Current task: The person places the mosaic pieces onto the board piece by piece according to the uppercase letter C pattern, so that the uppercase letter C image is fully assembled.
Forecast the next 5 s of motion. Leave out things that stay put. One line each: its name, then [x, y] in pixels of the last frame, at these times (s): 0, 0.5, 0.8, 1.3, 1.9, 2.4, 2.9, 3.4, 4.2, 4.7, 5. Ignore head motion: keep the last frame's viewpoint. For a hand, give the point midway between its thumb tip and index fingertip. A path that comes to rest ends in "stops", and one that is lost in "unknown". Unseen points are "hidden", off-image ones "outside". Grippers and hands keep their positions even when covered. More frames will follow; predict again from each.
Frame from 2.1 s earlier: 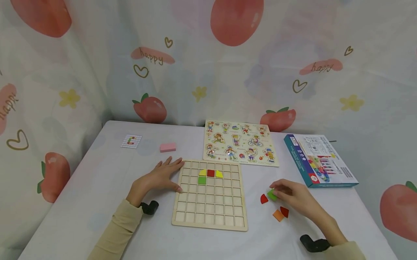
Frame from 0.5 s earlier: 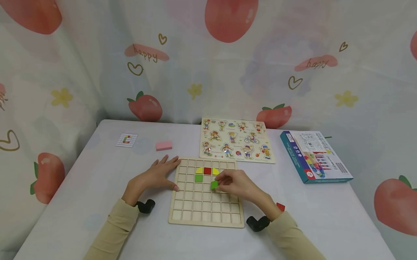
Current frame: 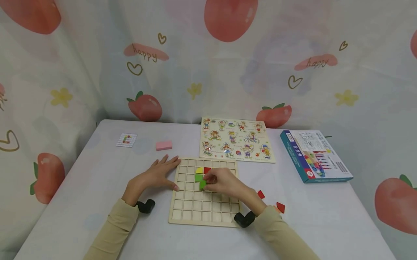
red quarter-circle mosaic tile: [261, 194] [261, 194] [261, 194] [261, 194] hidden hidden [260, 195] [259, 195] [245, 189] [227, 187] [217, 190]
right hand: [211, 184] [207, 186] [207, 186] [210, 186] [228, 185] [249, 186] [265, 191] [264, 194] [251, 190] [233, 186] [222, 187]

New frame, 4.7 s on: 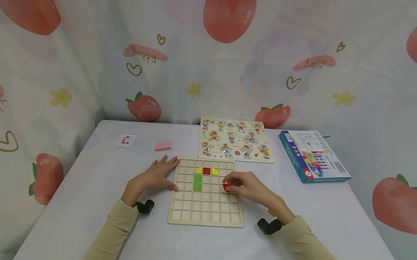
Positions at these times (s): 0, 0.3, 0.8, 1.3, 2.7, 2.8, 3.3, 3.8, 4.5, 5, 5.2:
red quarter-circle mosaic tile: [226, 187] [216, 190] [203, 191] [197, 195] stops
right hand: [232, 186] [221, 187] [209, 188] [203, 193] [216, 192] [219, 192] [235, 194] [255, 194] [275, 203] [276, 208] [278, 210]

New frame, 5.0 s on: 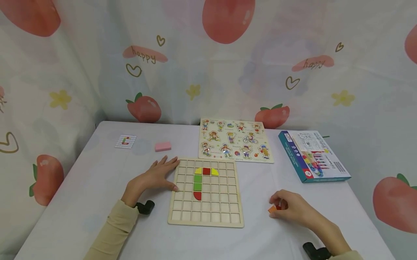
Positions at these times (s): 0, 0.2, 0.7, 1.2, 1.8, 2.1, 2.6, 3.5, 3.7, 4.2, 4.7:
orange square mosaic tile: [273, 210] [273, 211] [272, 206] [262, 201] [246, 194] [239, 193] [227, 193] [209, 196] stops
right hand: [276, 208] [278, 209] [277, 205] [267, 196] [252, 192] [246, 191] [234, 192] [216, 196] [215, 196] [213, 196] [219, 195]

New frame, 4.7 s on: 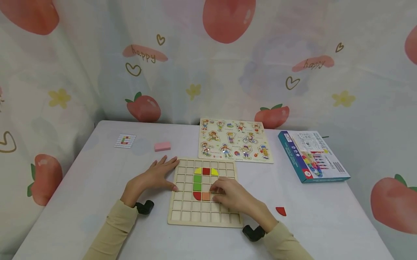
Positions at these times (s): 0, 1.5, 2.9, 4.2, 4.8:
red quarter-circle mosaic tile: [281, 211] [281, 211] [270, 204] [233, 194] hidden
right hand: [219, 195] [283, 202] [274, 205] [239, 194] unknown

